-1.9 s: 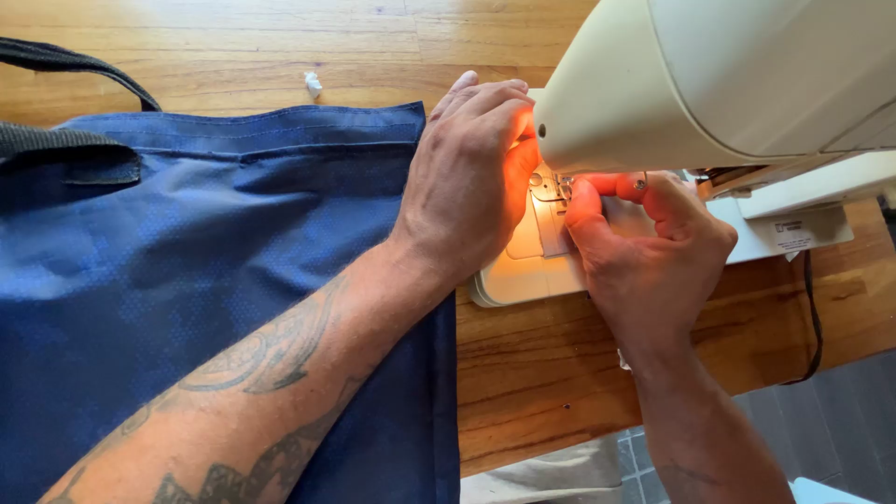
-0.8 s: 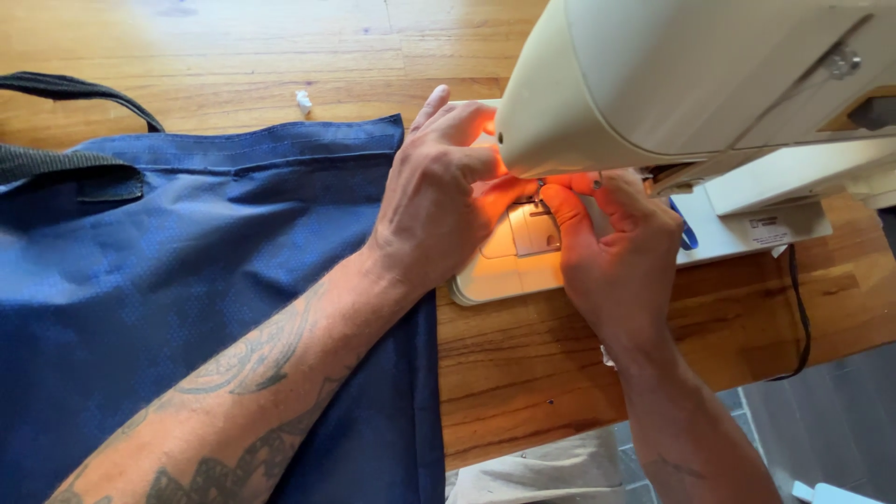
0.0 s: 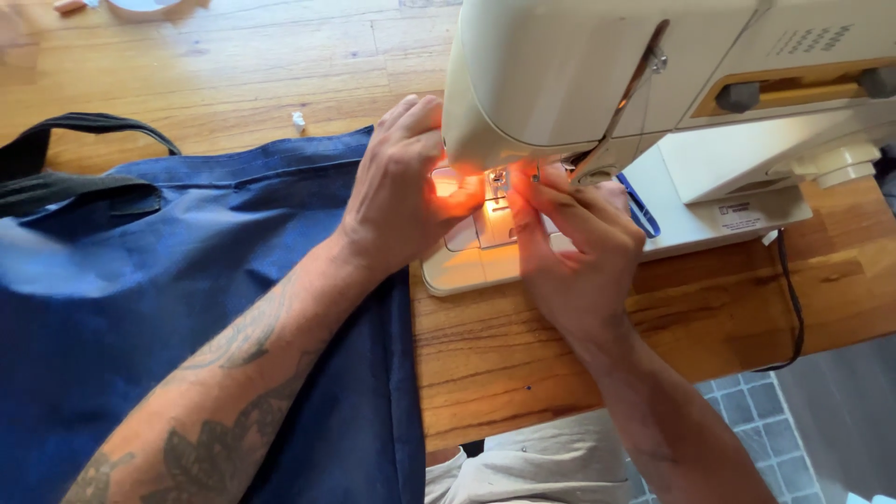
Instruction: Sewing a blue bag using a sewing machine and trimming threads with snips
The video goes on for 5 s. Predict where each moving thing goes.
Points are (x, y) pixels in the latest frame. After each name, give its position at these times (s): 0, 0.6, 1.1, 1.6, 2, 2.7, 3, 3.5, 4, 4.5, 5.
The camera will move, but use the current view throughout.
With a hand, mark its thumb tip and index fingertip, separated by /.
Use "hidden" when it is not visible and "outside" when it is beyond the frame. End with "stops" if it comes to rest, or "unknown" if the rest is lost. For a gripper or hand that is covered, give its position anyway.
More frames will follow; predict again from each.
blue fabric bag with black handles: (168, 329) (168, 329) (168, 329) (168, 329) (168, 329) (168, 329) (189, 437) outside outside outside outside
left hand: (491, 179)/(467, 166) (406, 184)/(419, 170) (443, 216)/(483, 193) (443, 182)/(497, 195) (389, 169)/(374, 195) (324, 110)/(330, 108) (327, 168)/(313, 177) (456, 333)/(443, 346) (443, 319)/(444, 332) (479, 350)/(472, 345) outside/(504, 462)
right hand: (522, 188)/(520, 188) (575, 206)/(563, 217) (581, 209)/(575, 215) (587, 207)/(581, 216) (595, 214)/(586, 220) (591, 216)/(581, 226) (572, 263)/(564, 271) (478, 385)/(487, 359) (470, 354)/(452, 337) (505, 373)/(501, 378) (554, 402)/(530, 402)

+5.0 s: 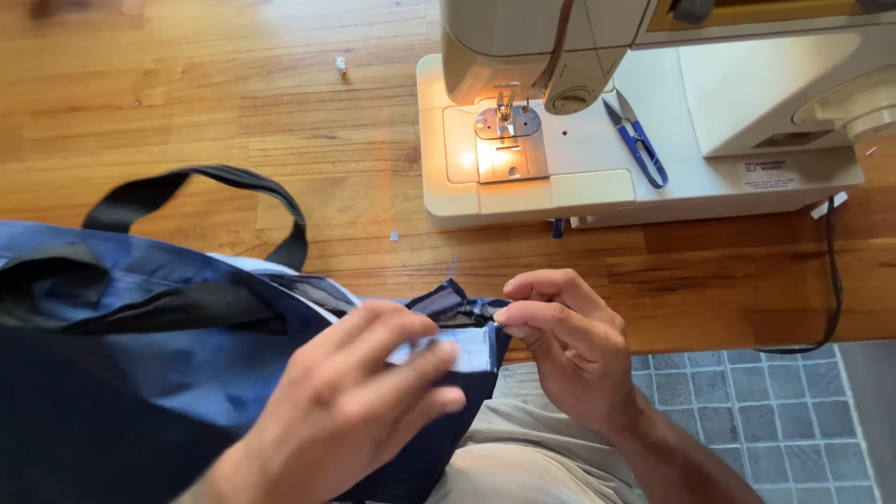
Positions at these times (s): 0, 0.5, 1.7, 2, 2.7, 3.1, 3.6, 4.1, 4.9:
blue fabric bag with black handles: (175, 392) (165, 401) (171, 392) (171, 398) (167, 405) (172, 400) (166, 399) (157, 412) (298, 418)
blue thread snips: (637, 140) (637, 140) (637, 140) (635, 149) (509, 272) (502, 273) (568, 213) (657, 136) (662, 162)
left hand: (462, 392)/(452, 352) (443, 290)/(426, 312) (447, 260)/(456, 255) (443, 249)/(444, 258) (442, 253)/(444, 263) (442, 254)/(444, 264) (413, 228)/(432, 230) (437, 316)/(436, 321) (502, 253)/(457, 278)
right hand: (516, 319)/(497, 319) (525, 371)/(496, 370) (573, 209)/(537, 190) (614, 154)/(663, 102) (497, 267)/(480, 280) (479, 274)/(470, 291) (557, 217)/(558, 208) (645, 134)/(666, 109) (543, 387)/(524, 361)

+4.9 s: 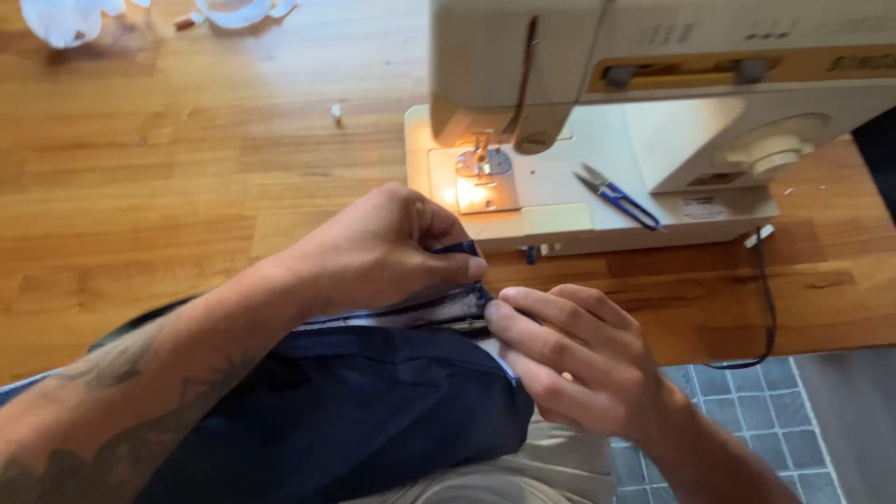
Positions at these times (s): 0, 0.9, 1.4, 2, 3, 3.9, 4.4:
blue fabric bag with black handles: (301, 413) (367, 379) (384, 387) (379, 411) (336, 324) (209, 194) (229, 230)
left hand: (484, 269)/(445, 290) (500, 270)/(487, 244) (383, 322)/(358, 318) (263, 428)/(253, 366) (277, 197)/(221, 226) (396, 128)/(392, 117) (482, 178)/(465, 172)
right hand: (521, 375)/(504, 358) (511, 304)/(503, 312) (520, 298)/(517, 295) (502, 285)/(498, 291) (507, 228)/(507, 206) (464, 209)/(471, 191) (564, 119)/(595, 98)

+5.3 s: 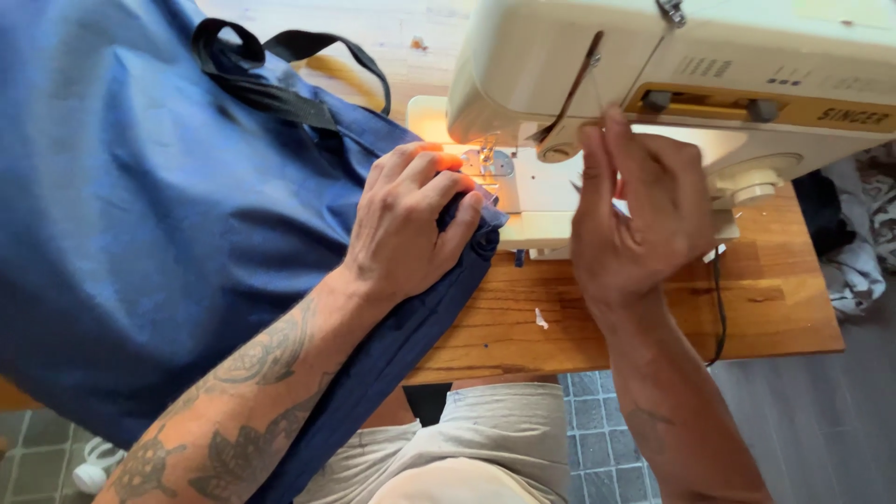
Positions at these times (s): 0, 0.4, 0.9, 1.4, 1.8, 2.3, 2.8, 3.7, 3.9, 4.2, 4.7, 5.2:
blue fabric bag with black handles: (189, 231) (200, 223) (203, 226) (188, 234) (182, 233) (182, 233) (193, 228) (232, 183) (224, 179) (227, 186) (248, 208) (258, 200)
left hand: (480, 193)/(473, 193) (477, 196)/(471, 194) (482, 196)/(471, 194) (456, 206)/(464, 207) (430, 160)/(444, 118) (442, 154)/(428, 152) (383, 141)/(360, 131) (473, 191)/(481, 179) (470, 214)/(463, 213) (451, 252)/(444, 223) (483, 245)/(482, 210) (473, 261)/(486, 208)
right hand: (589, 126)/(617, 112) (610, 147)/(614, 153) (557, 204)/(568, 224) (580, 221)/(576, 210) (614, 250)/(605, 243) (590, 259)/(581, 256) (558, 201)/(548, 195) (454, 260)/(477, 226) (454, 259)/(470, 234) (484, 255)/(483, 243) (528, 250)/(534, 229) (524, 244)/(510, 209)

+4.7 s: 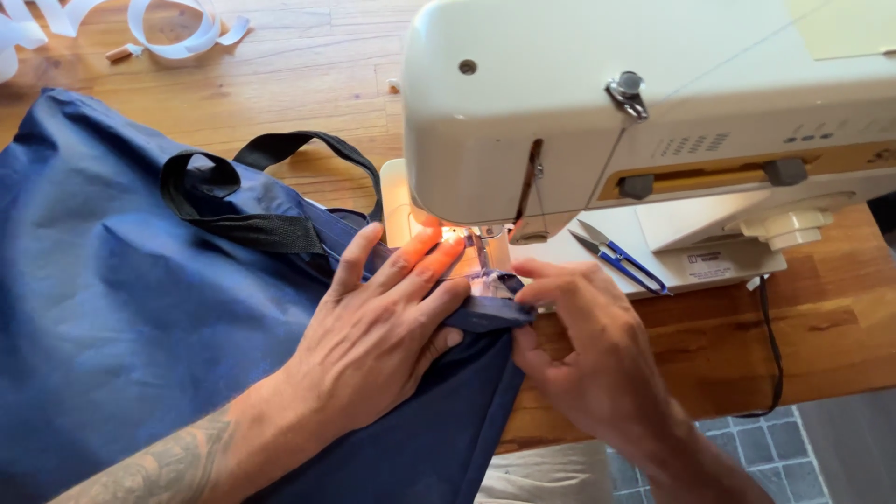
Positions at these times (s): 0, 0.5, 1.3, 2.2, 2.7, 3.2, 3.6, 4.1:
blue fabric bag with black handles: (203, 329) (220, 311) (218, 310) (218, 306) (219, 298) (213, 303) (208, 316) (208, 329)
left hand: (463, 329)/(462, 284) (459, 339)/(467, 280) (463, 329)/(463, 271) (477, 332)/(472, 250) (474, 328)/(472, 251) (471, 332)/(466, 257) (430, 282)/(412, 256) (377, 271)/(398, 250)
right hand: (519, 323)/(520, 304) (510, 323)/(490, 285) (516, 316)/(481, 279) (608, 242)/(620, 255) (578, 250)/(601, 262) (458, 325)/(484, 264) (455, 320)/(479, 280) (459, 324)/(482, 273)

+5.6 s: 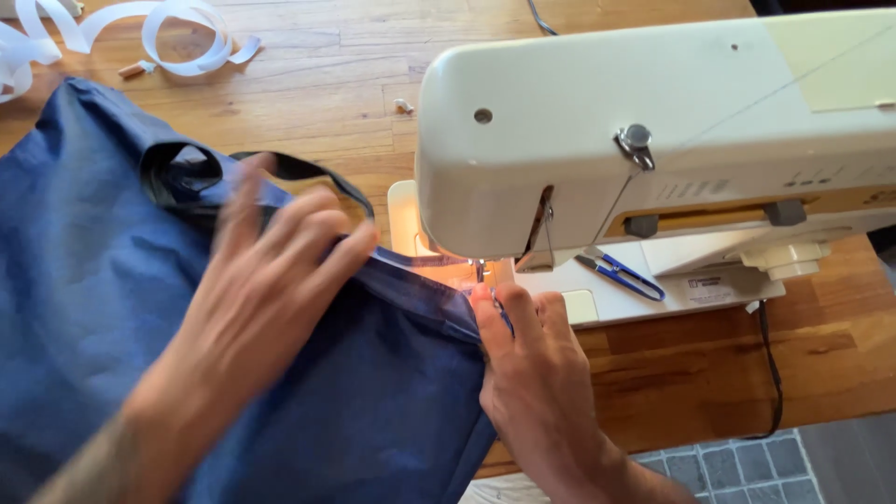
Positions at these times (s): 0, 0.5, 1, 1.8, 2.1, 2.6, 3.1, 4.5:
blue fabric bag with black handles: (210, 336) (219, 334) (234, 377) (214, 350) (214, 344) (216, 341) (218, 340) (226, 344)
right hand: (512, 342)/(476, 291) (506, 340)/(468, 289) (523, 336)/(473, 290) (518, 345)/(474, 278) (519, 338)/(476, 277) (516, 336)/(474, 274) (510, 330)/(474, 277) (507, 291)/(523, 276)

